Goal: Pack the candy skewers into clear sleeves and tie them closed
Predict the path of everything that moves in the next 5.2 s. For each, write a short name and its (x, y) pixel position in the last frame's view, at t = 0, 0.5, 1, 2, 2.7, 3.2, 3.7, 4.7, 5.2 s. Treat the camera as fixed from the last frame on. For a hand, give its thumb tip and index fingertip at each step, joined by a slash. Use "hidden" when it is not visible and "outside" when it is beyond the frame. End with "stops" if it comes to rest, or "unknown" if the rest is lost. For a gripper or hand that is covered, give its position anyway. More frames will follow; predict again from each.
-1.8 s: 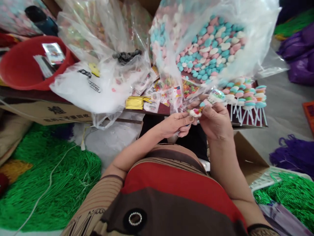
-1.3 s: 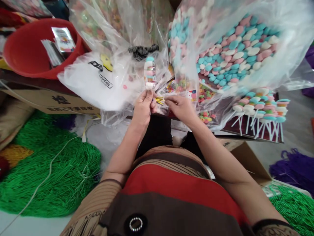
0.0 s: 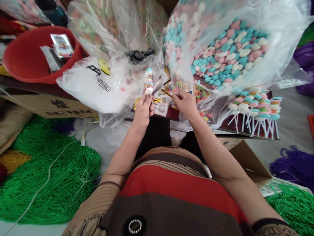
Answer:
sleeved candy skewer: (149, 83) (150, 80) (156, 79) (156, 78) (182, 89) (192, 94) (202, 99) (213, 106) (210, 114)
gold twist tie: (167, 94) (165, 95) (165, 93) (161, 96) (177, 100) (184, 109) (189, 117) hidden hidden
left hand: (151, 92)/(153, 100) (154, 88)/(157, 94) (159, 86)/(161, 92) (157, 91)/(156, 98) (177, 98)/(174, 109) (188, 100)/(184, 111) (195, 106)/(191, 121) (209, 120)/(209, 127) (184, 88)/(195, 121)
right hand: (174, 96)/(172, 100) (174, 93)/(171, 92) (171, 93)/(167, 92) (163, 97)/(160, 94) (181, 102)/(178, 109) (185, 102)/(187, 110) (194, 110)/(188, 111) (218, 99)/(209, 101) (225, 109)/(211, 107)

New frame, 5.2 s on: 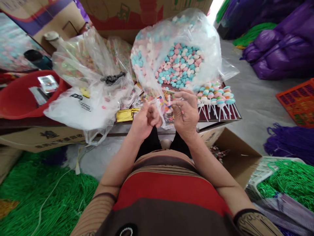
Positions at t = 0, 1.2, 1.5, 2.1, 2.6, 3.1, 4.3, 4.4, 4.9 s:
sleeved candy skewer: (166, 110) (186, 142) (215, 148) hidden hidden hidden hidden hidden hidden
clear printed sleeve: hidden hidden hidden (159, 99) (169, 107) (175, 111) (163, 106) (164, 106) (170, 110)
pastel candy skewer with pink ends: hidden hidden hidden hidden hidden hidden (191, 102) (190, 104) (184, 110)
left hand: (142, 96)/(158, 118) (187, 147)/(194, 147) (160, 107)/(164, 103) (162, 96)/(160, 99) (167, 102)/(162, 110) (169, 107)/(166, 113) (155, 101)/(157, 107) (155, 102)/(157, 107) (160, 105)/(162, 108)
right hand: (173, 104)/(167, 105) (188, 121)/(188, 122) (219, 138)/(220, 141) (182, 109)/(182, 104) (174, 101)/(179, 113) (186, 100)/(187, 111) (205, 112)/(203, 111) (205, 112)/(204, 112) (209, 111)/(206, 112)

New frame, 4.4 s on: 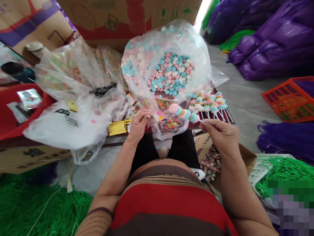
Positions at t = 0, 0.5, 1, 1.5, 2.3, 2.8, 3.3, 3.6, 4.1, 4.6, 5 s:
clear printed sleeve: (158, 118) (165, 122) (168, 126) (170, 128) (165, 115) (156, 103) (167, 104) (159, 107) (148, 110) (153, 109) (180, 121)
pastel candy skewer with pink ends: (185, 113) (179, 121) (176, 125) (173, 128) (167, 117) (158, 113) (168, 109) (159, 107) (148, 110) (153, 109) (180, 121)
left hand: (149, 115)/(152, 119) (154, 118)/(156, 120) (163, 121)/(162, 124) (167, 133)/(168, 129) (144, 103)/(151, 87) (164, 110)/(165, 110) unknown
right hand: (201, 122)/(199, 122) (204, 121)/(201, 122) (199, 123)/(198, 126) (194, 127)/(194, 131) (177, 131)/(174, 134) (168, 134)/(166, 139) (172, 132)/(167, 136) (172, 132)/(169, 120) (168, 134)/(163, 129) (163, 135)/(161, 138) (173, 130)/(169, 123)

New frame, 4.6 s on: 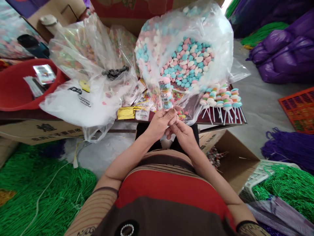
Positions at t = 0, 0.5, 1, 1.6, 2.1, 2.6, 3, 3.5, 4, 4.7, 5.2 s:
clear printed sleeve: (167, 94) (195, 108) (176, 95) (116, 87) (139, 92) (150, 92) (161, 101) (158, 98) (157, 94) (163, 112) (190, 143)
pastel candy skewer with pink ends: (167, 94) (195, 108) (176, 95) (116, 87) (139, 92) (150, 92) (161, 101) (158, 98) (157, 94) (164, 114) (190, 143)
gold twist tie: hidden hidden hidden (145, 104) (139, 101) (149, 106) (153, 117) (155, 109) hidden hidden hidden
left hand: (178, 106)/(175, 118) (195, 131)/(186, 137) (168, 112)/(166, 116) (122, 96)/(126, 104) (141, 102)/(141, 107) (149, 101)/(147, 110) (157, 109)/(154, 118) (155, 104)/(155, 116) (151, 96)/(154, 97) (152, 97)/(161, 117) (185, 137)/(196, 139)
right hand: (173, 123)/(170, 126) (187, 117)/(182, 111) (164, 103)/(166, 96) (149, 101)/(148, 104) (145, 102)/(147, 103) (151, 107)/(153, 111) (151, 110)/(155, 111) (154, 106)/(159, 112) (158, 107)/(157, 111) (162, 104)/(162, 107) (191, 128)/(192, 131)

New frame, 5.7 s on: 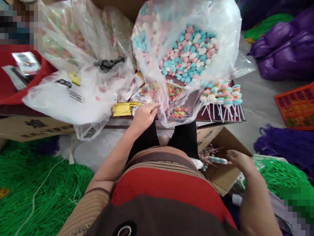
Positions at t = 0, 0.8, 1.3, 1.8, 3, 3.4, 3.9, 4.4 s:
clear printed sleeve: hidden hidden (145, 98) (164, 92) (173, 104) stops
pastel candy skewer with white base: hidden (221, 90) (226, 83) (180, 73) (189, 81) (186, 82) (198, 80) (191, 82)
left hand: (156, 108)/(161, 107) (144, 93)/(140, 94) (138, 91)/(141, 91) (151, 97)/(154, 98) (171, 103)/(160, 110) (168, 100)/(160, 109) (171, 107)/(165, 108) (167, 102)/(160, 112)
right hand: (226, 148)/(230, 151) (209, 103)/(209, 108) (205, 103)/(206, 105) (173, 86)/(176, 93) (177, 96)/(181, 103) (175, 104)/(179, 103) (179, 98)/(181, 105) (176, 101)/(178, 107)

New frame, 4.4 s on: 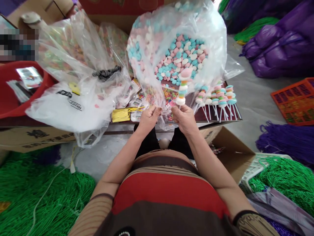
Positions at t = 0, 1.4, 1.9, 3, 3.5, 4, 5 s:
clear printed sleeve: (167, 109) (167, 113) (158, 106) (166, 108) (169, 115) stops
pastel candy skewer with white base: (183, 87) (198, 94) (180, 92) (187, 110) (185, 115) (182, 116) (182, 119)
left hand: (163, 106)/(157, 116) (162, 107)/(157, 117) (146, 98)/(146, 114) (153, 103)/(151, 113) (156, 106)/(151, 116) (156, 105)/(150, 115) (158, 107)/(151, 116)
right hand: (171, 105)/(174, 110) (173, 103)/(177, 112) (182, 109)/(181, 111) (208, 117)/(204, 118) (204, 119)/(203, 118) (203, 121)/(201, 121) (200, 124)/(197, 126)

